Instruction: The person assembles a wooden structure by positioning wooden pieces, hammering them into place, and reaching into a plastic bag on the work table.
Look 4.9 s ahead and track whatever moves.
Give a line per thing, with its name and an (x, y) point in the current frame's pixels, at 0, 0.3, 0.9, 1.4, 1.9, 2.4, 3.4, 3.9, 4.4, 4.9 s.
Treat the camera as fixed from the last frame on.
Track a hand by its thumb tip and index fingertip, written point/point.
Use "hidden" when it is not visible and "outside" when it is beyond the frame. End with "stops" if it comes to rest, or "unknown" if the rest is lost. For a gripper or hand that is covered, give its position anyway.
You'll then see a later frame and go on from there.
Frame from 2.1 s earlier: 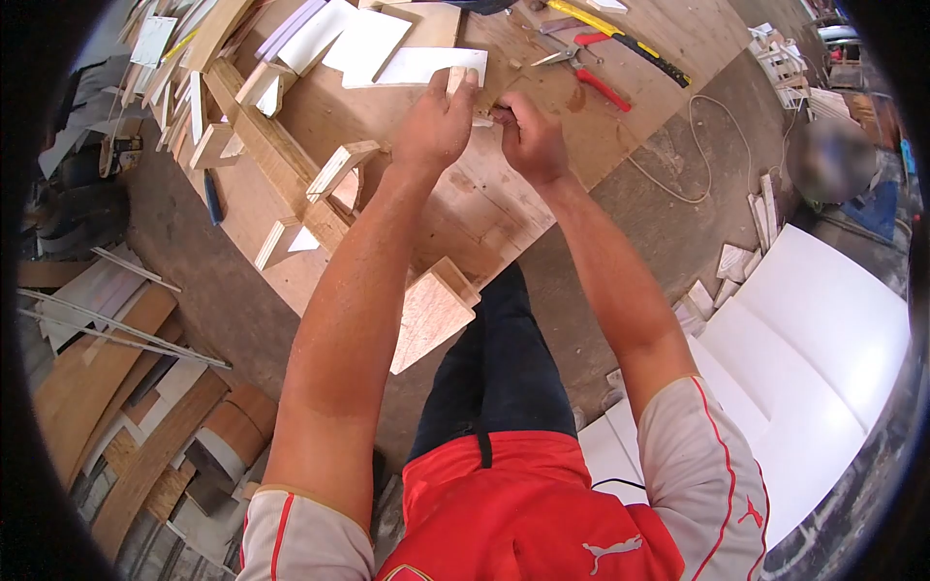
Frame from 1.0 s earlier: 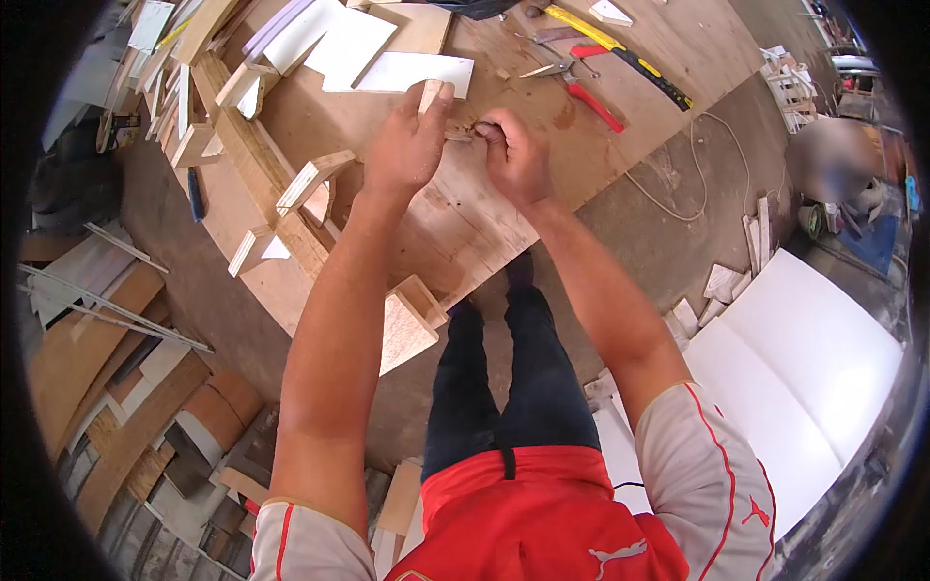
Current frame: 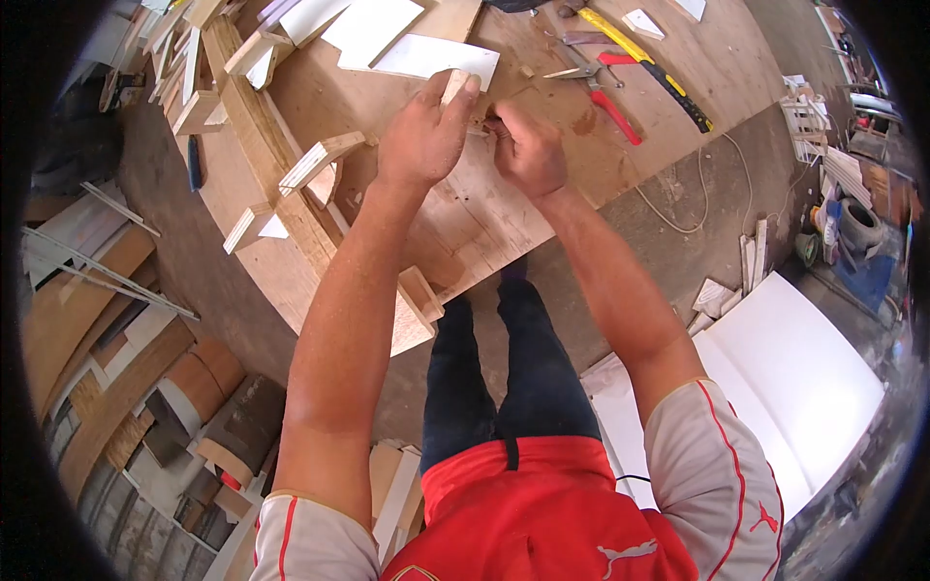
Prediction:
small plywood bracket block: (456, 90) (457, 89) (458, 97) (458, 97) (458, 97) (458, 97) (458, 97) (458, 97) (458, 97) (476, 106)
hammer with yellow and black handle: (635, 52) (635, 52) (635, 52) (635, 52) (622, 39) (621, 124) (569, 168) (569, 168) (584, 173) (571, 172)
left hand: (471, 84)/(444, 78) (476, 86)/(451, 80) (501, 138)/(484, 117) (496, 133)/(484, 121) (485, 129)/(481, 128) (492, 135)/(486, 131) (492, 133)/(488, 129) (492, 135)/(488, 130) (491, 152)/(471, 145) (465, 48)/(471, 78)
right hand: (501, 122)/(493, 114) (505, 125)/(495, 115) (501, 130)/(500, 117) (519, 141)/(504, 120) (644, 68)/(659, 46) (638, 166)/(639, 130) (597, 213)/(597, 167) (595, 213)/(599, 164) (608, 219)/(612, 175) (597, 219)/(600, 174)

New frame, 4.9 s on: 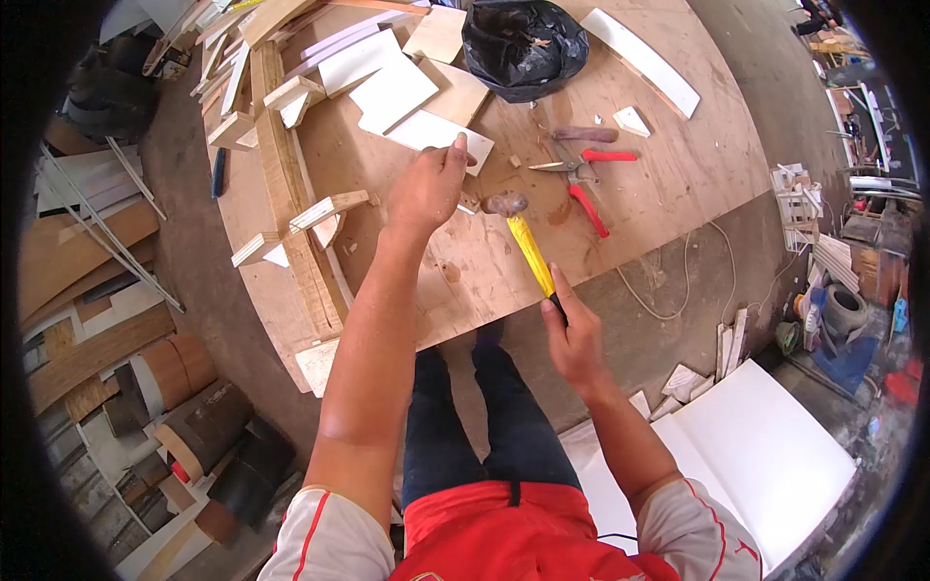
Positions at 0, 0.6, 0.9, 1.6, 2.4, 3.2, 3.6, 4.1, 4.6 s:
small plywood bracket block: (465, 189) (466, 191) (469, 190) (470, 192) (470, 190) (470, 190) (449, 189) (303, 119) (239, 143)
hammer with yellow and black handle: (535, 259) (536, 244) (531, 247) (520, 249) (513, 248) (558, 249) (556, 233) (499, 222) (284, 168)
left hand: (461, 140)/(465, 164) (457, 140)/(462, 169) (460, 140)/(465, 171) (458, 140)/(464, 171) (459, 139)/(465, 169) (458, 140)/(464, 170) (463, 165)/(430, 172) (297, 131)/(285, 121) (227, 153)/(222, 142)
right hand: (548, 303)/(557, 264) (549, 291)/(559, 253) (546, 293)/(559, 252) (538, 302)/(548, 261) (532, 301)/(540, 264) (557, 301)/(580, 260) (563, 283)/(576, 250) (494, 276)/(512, 269) (328, 229)/(343, 237)

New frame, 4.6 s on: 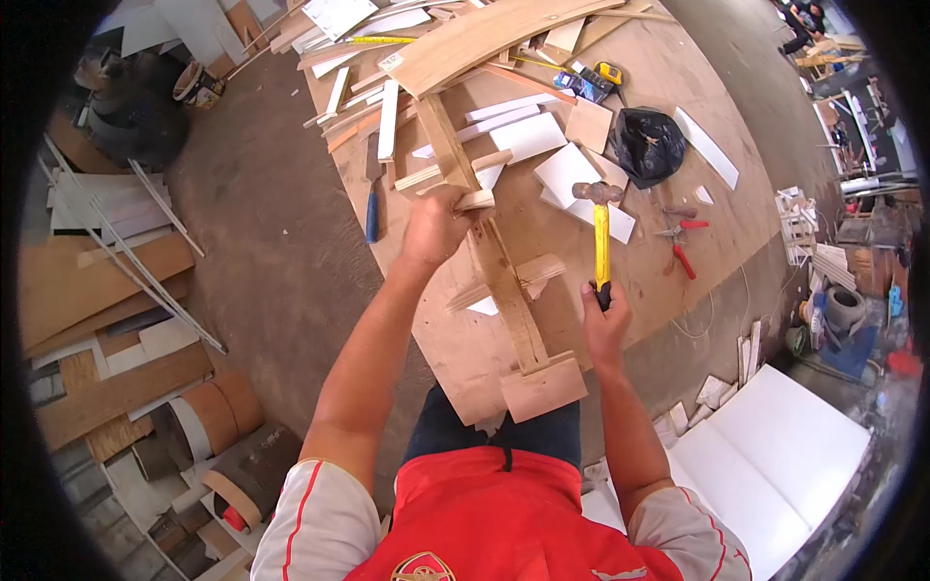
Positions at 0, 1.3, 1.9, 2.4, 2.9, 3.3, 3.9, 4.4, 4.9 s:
small plywood bracket block: (475, 202) (482, 213) (478, 215) (480, 227) (490, 229) (481, 225) (475, 220) (476, 223) (503, 320)
hammer with yellow and black handle: (602, 247) (585, 265) (588, 265) (601, 219) (601, 219) (600, 241) (598, 264) (598, 273) (598, 273)
wooden beam assembly with cross pieces: (487, 250) (487, 250) (487, 250) (487, 250) (485, 224) (491, 230) (491, 230) (498, 260) (514, 328)
left hand: (483, 211)/(470, 199) (490, 219)/(486, 213) (486, 222)/(483, 215) (488, 233)/(487, 220) (500, 236)/(499, 221) (488, 232)/(484, 218) (479, 228)/(481, 217) (480, 232)/(481, 221) (512, 332)/(508, 312)
right hand: (586, 286)/(591, 291) (590, 299)/(599, 289) (588, 297)/(597, 292) (571, 236)/(585, 214) (511, 152)/(508, 151) (539, 166)/(543, 152) (602, 298)/(626, 290) (516, 355)/(543, 320) (558, 423)/(577, 385)

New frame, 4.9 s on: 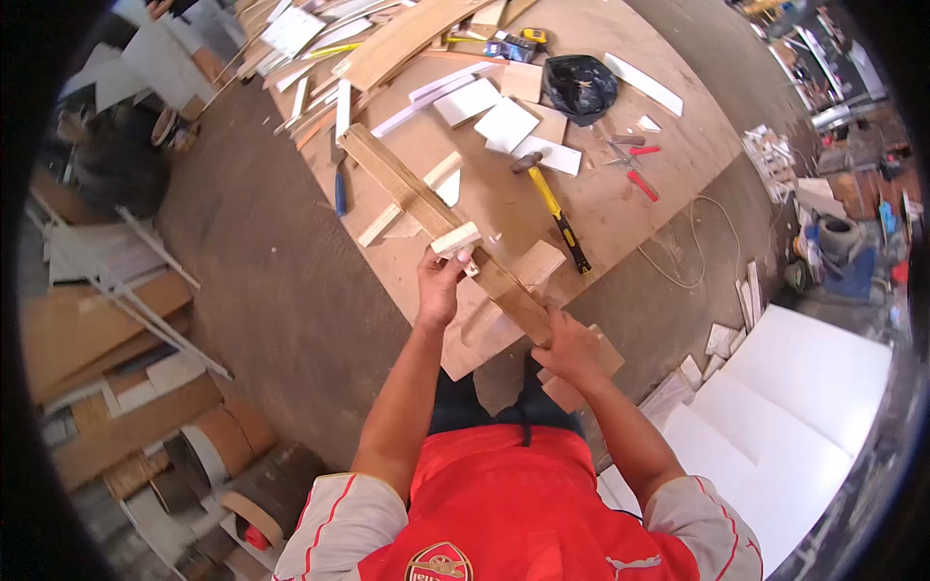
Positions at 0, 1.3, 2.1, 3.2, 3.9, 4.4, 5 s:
small plywood bracket block: (456, 244) (434, 398) (429, 407) (398, 313) (364, 230) (370, 202) (400, 209)
wooden beam assembly with cross pieces: (468, 250) (447, 396) (447, 399) (451, 310) (390, 224) (398, 218) (436, 218)
left hand: (465, 251)/(461, 238) (438, 403)/(438, 393) (429, 413)/(433, 404) (388, 320)/(399, 304) (365, 243)/(374, 235) (366, 216)/(374, 213) (395, 219)/(406, 220)
right hand: (538, 350)/(549, 307) (536, 430)/(531, 404) (533, 431)/(529, 407) (530, 334)/(532, 307) (474, 285)/(489, 250) (474, 275)/(485, 244) (518, 252)/(515, 223)

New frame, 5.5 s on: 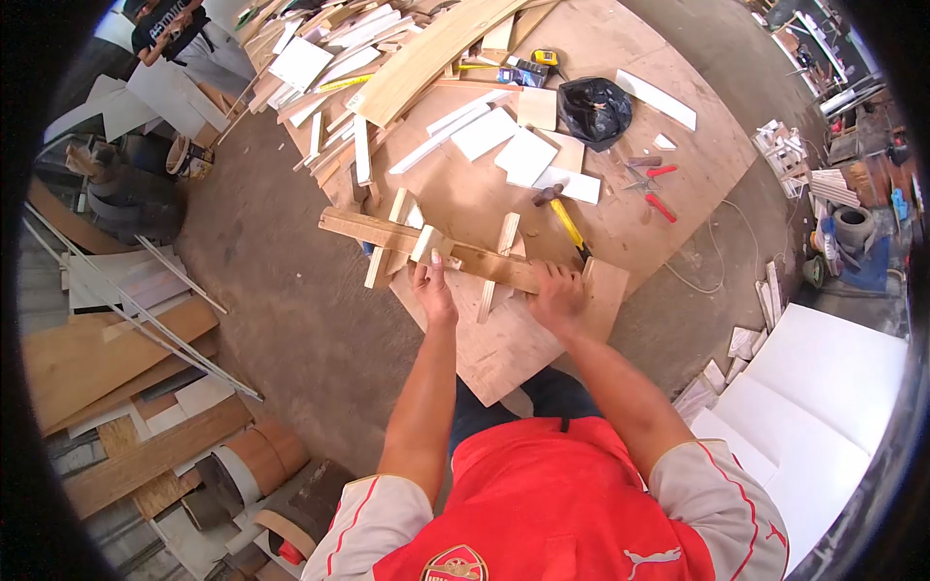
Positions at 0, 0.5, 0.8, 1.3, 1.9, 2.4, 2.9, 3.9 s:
left hand: (435, 256)/(435, 252) (444, 257)/(438, 251) (439, 259)/(432, 253) (445, 258)/(430, 249) (424, 275)/(434, 265) (426, 275)/(438, 266) (432, 277)/(430, 264) (448, 253)/(436, 243)
right hand: (534, 291)/(537, 266) (533, 291)/(536, 263) (528, 286)/(534, 258) (459, 269)/(462, 259) stops

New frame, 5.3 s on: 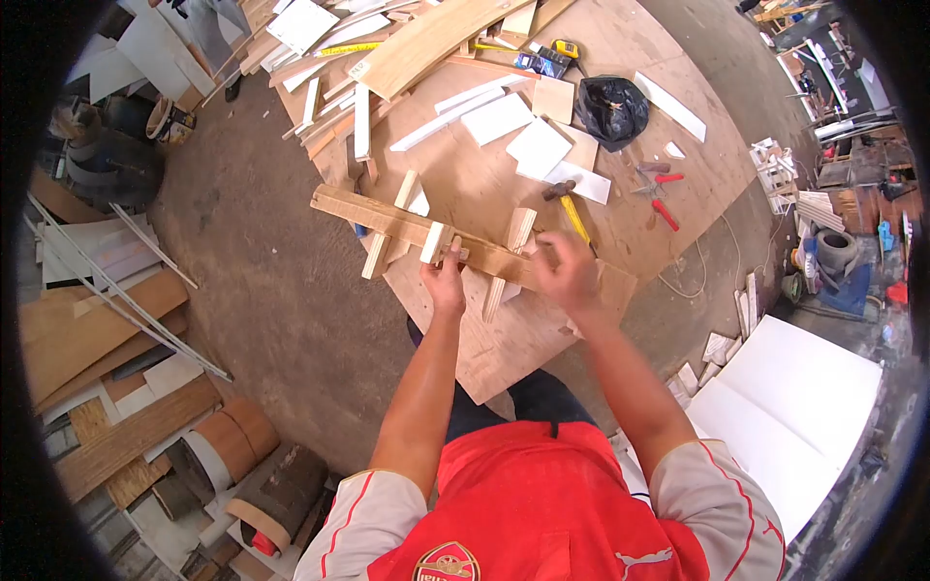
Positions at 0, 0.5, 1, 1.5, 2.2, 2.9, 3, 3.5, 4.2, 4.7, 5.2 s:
small plywood bracket block: (437, 244) (435, 254) (448, 250) (447, 246) (443, 253) (445, 254) (446, 254) (440, 258) (441, 259) (445, 256) (448, 261)
hammer with yellow and black handle: (577, 225) (577, 221) (612, 178) (543, 253) (555, 211) stops
left hand: (454, 243)/(447, 236) (455, 252)/(443, 245) (465, 251)/(452, 244) (464, 249)/(448, 239) (462, 252)/(446, 244) (446, 272)/(436, 248) (448, 283)/(434, 247) (440, 274)/(437, 252) (418, 248)/(445, 238) (411, 255)/(440, 228) (420, 281)/(437, 234)
right hand: (536, 250)/(543, 239) (580, 235)/(588, 224) (612, 191)/(620, 187) (539, 271)/(549, 273) (559, 214)/(559, 199) (466, 271)/(472, 262) (465, 269)/(472, 261) (462, 272)/(467, 263) (461, 272)/(467, 261) (459, 273)/(463, 258) (458, 274)/(460, 254)

